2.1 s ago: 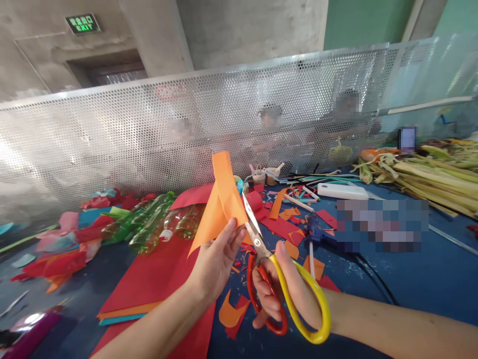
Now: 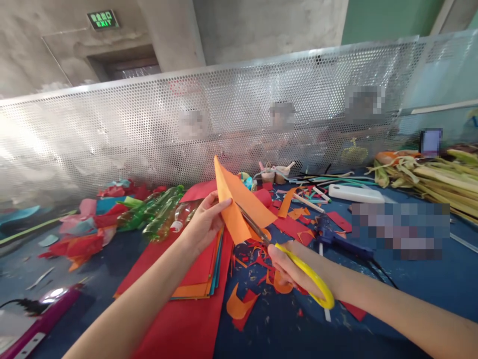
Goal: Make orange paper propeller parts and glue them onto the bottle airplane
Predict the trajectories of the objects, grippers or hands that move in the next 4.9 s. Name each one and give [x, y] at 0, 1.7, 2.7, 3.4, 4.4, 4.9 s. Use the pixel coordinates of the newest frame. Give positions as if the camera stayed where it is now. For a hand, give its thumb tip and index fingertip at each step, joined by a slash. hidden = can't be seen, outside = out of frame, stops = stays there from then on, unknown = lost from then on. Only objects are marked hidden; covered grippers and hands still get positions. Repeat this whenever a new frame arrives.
orange paper sheet: [248, 201] [264, 200] [262, 201] [262, 201] [254, 201] [253, 196]
long orange paper strip: [229, 204] [235, 205] [233, 206] [234, 206] [235, 209] [247, 221]
left hand: [232, 200]/[227, 193] [243, 207]/[234, 181] [243, 207]/[231, 182] [242, 207]/[232, 182] [233, 199]/[236, 195] [250, 209]/[253, 205]
right hand: [263, 247]/[289, 272] [271, 244]/[281, 274] [270, 242]/[286, 269] [269, 238]/[291, 267] [268, 248]/[287, 283] unknown

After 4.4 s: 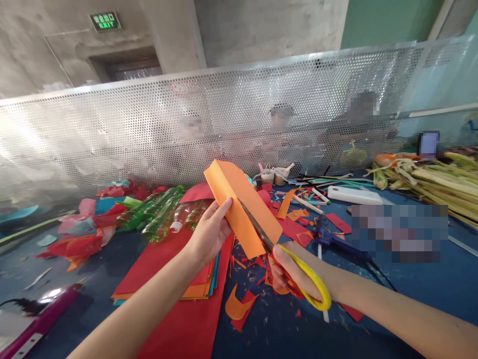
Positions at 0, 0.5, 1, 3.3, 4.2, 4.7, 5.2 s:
yellow and red scissors: [275, 251] [276, 248] [276, 246] [281, 243] [274, 252] [275, 247] [278, 248]
orange paper sheet: [254, 201] [253, 197] [252, 198] [275, 220] [268, 220] stops
long orange paper strip: [235, 209] [246, 222] [246, 223] [259, 235] [254, 245] [252, 247] [262, 255]
left hand: [233, 199]/[236, 196] [250, 209]/[253, 206] [248, 210]/[251, 208] [260, 221]/[264, 219] [241, 204]/[240, 202] [240, 202]/[232, 193] [239, 213]/[238, 193]

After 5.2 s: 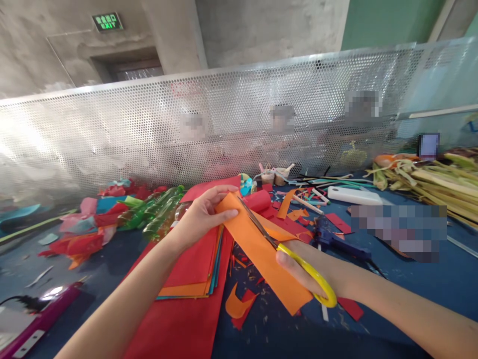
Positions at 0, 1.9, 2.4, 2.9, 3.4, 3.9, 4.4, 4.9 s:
yellow and red scissors: [278, 247] hidden [274, 242] [276, 234] [290, 218] [285, 222] [290, 239] [290, 239]
orange paper sheet: [269, 221] [270, 220] [277, 217] [277, 207] [238, 205] [243, 209] [238, 210] [238, 210]
long orange paper strip: [262, 254] [263, 264] [265, 263] [263, 269] [235, 215] [242, 220] [290, 199] [294, 237]
left hand: [239, 213]/[239, 193] [246, 226]/[247, 202] [247, 226]/[247, 203] [248, 229]/[247, 197] [220, 202]/[213, 186] [223, 196]/[223, 189] [252, 219]/[254, 215] [259, 249]/[257, 231]

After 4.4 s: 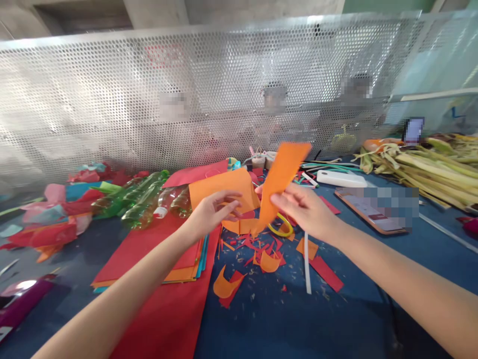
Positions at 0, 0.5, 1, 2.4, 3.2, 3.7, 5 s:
long orange paper strip: [279, 182] [282, 220] [299, 231] [312, 273] [308, 274] [306, 274] [307, 282]
left hand: [239, 204]/[242, 199] [247, 233]/[244, 216] [251, 232]/[249, 221] [250, 233]/[248, 226] stops
right hand: [268, 202]/[258, 204] [270, 208]/[265, 207] [267, 217]/[262, 207] [269, 233]/[268, 231] [266, 233]/[266, 230] [267, 233]/[266, 231] [269, 235]/[261, 236]

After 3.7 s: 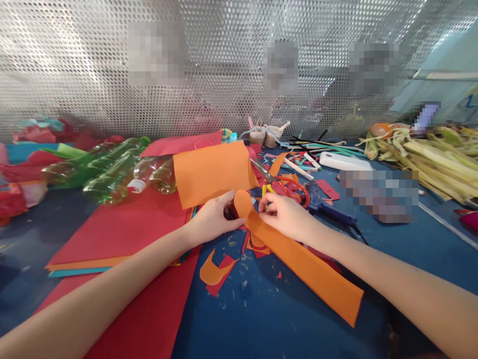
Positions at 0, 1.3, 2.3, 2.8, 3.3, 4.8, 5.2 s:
long orange paper strip: [303, 261] [302, 269] [303, 270] [303, 270] [301, 277] [293, 279] [292, 276]
white marker pen: [312, 162] [312, 162] [312, 162] [312, 162] [312, 162] [310, 156] [314, 136]
left hand: [244, 219]/[245, 207] [244, 219]/[245, 205] [245, 218]/[245, 205] [245, 218]/[247, 205] [245, 213]/[241, 207] [301, 328]/[294, 284] [300, 326]/[294, 285]
right hand: [262, 216]/[261, 214] [265, 219]/[256, 219] [264, 216]/[256, 221] [264, 215]/[256, 221] [270, 224]/[263, 219] [302, 167]/[302, 164] [309, 152]/[311, 150]

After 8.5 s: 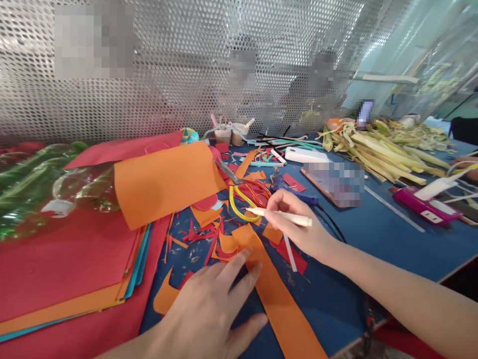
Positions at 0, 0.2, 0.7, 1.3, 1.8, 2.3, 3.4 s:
white marker pen: [282, 216] [275, 229] [273, 235] [275, 239] [273, 241] [274, 236] [286, 232]
left hand: [259, 310]/[258, 271] [266, 331]/[264, 283] [263, 327]/[264, 282] [265, 317]/[265, 284] stops
right hand: [267, 211]/[276, 217] [259, 224]/[271, 226] [256, 230]/[274, 235] [256, 237]/[274, 241] [254, 238]/[272, 243] [256, 233]/[275, 239] [273, 228]/[292, 232]

